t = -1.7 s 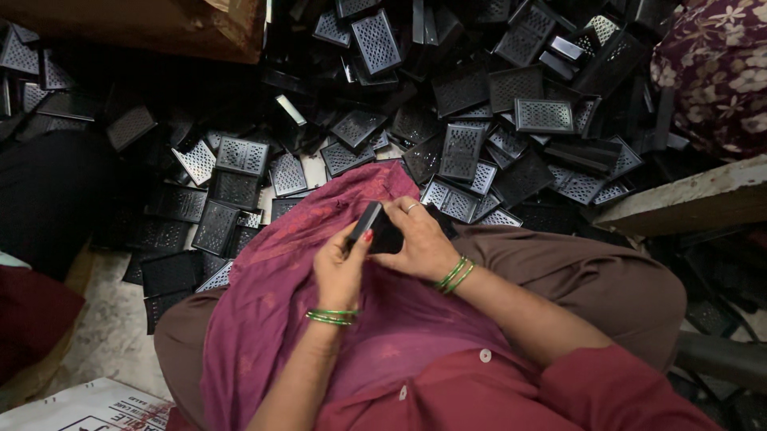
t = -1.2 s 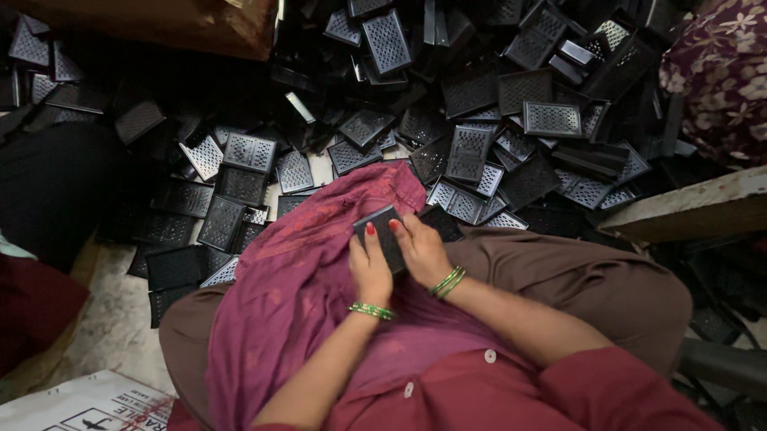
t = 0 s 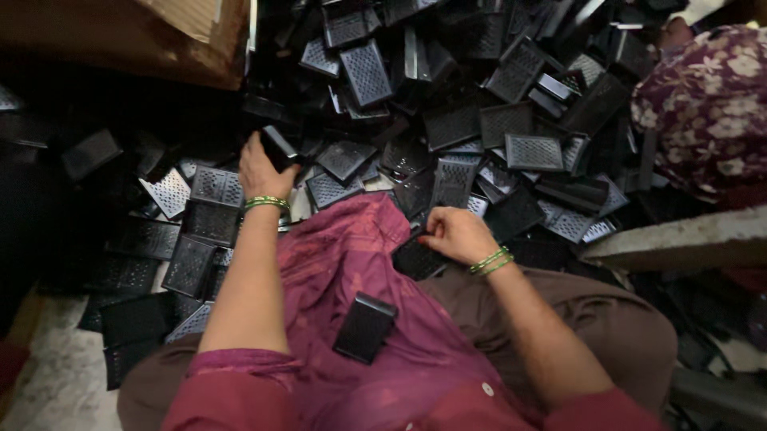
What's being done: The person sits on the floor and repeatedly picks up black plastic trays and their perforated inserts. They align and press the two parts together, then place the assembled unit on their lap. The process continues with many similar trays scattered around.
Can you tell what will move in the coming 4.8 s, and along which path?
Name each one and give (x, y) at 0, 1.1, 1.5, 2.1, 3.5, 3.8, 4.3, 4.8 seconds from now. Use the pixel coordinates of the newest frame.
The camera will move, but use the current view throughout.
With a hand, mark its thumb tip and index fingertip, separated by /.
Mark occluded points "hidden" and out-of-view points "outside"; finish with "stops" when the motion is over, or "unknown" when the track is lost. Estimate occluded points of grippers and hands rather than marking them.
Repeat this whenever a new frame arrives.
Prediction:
black perforated plastic case: (278, 146) (293, 222) (279, 216) (283, 217) (323, 228) (335, 233) (391, 344) (391, 344)
perforated plastic tray: (366, 74) (366, 74) (366, 74) (366, 86) (363, 123) (363, 123) (363, 123) hidden
left hand: (298, 166)/(253, 130) (260, 209)/(306, 196) (229, 193)/(291, 181) (246, 190)/(294, 194) (298, 205)/(321, 204) (319, 218)/(320, 224) (295, 212)/(248, 203) (293, 228)/(256, 212)
right hand: (423, 243)/(436, 233) (330, 195)/(325, 156) (305, 184)/(305, 158) (360, 103)/(379, 85) (328, 216)/(337, 195) (343, 206)/(352, 206) (350, 246)/(359, 237) (310, 86)/(305, 51)

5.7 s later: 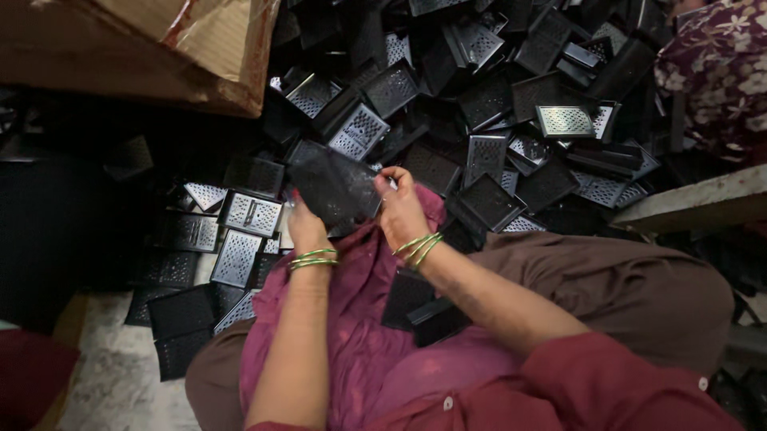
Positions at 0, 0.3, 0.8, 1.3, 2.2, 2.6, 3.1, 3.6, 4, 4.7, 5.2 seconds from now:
black perforated plastic case: (332, 186) (328, 197) (339, 191) (339, 191) (345, 190) (359, 277) stops
black hinged plastic tray: hidden hidden hidden hidden hidden (327, 210) (356, 207) (359, 187) (350, 181) (245, 190) (258, 186)
black plastic insert: hidden hidden hidden hidden hidden hidden (415, 129) (463, 134) (466, 133) hidden hidden
left hand: (293, 189)/(312, 184) (308, 189)/(303, 184) (305, 180)/(338, 169) (310, 184)/(347, 173) (326, 186)/(328, 199) (314, 188)/(295, 195) (350, 211)/(339, 216) (341, 187)/(332, 183) (317, 172)/(340, 168) (206, 183)/(235, 176) (234, 181)/(260, 179)
right hand: (379, 180)/(383, 171) (351, 213)/(347, 184) (348, 209)/(350, 177) (349, 212)/(350, 180) (355, 203)/(370, 190) (431, 221)/(427, 209) (439, 132)/(441, 119) (412, 163)/(418, 153) (381, 188)/(386, 175) (300, 206)/(312, 180) (345, 174)/(345, 169)

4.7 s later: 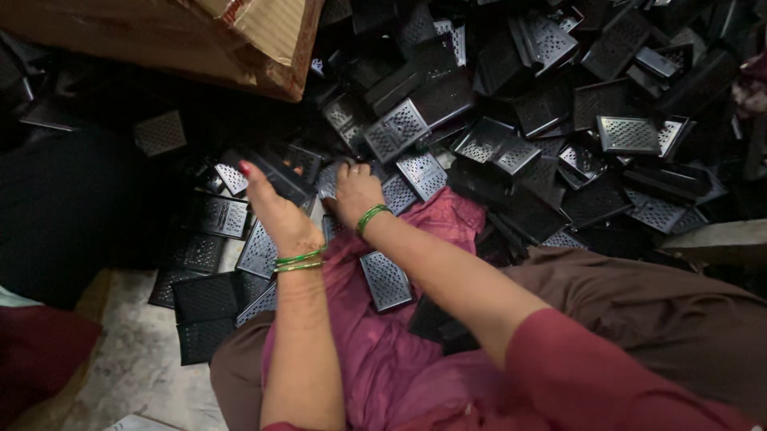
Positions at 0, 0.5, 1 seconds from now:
black hinged plastic tray: (279, 180) (291, 175) (336, 186)
left hand: (241, 171)/(269, 163) (268, 168)/(293, 167) (306, 167)/(343, 166)
right hand: (329, 197)/(343, 171) (378, 167)/(378, 161) (345, 212)/(355, 194)

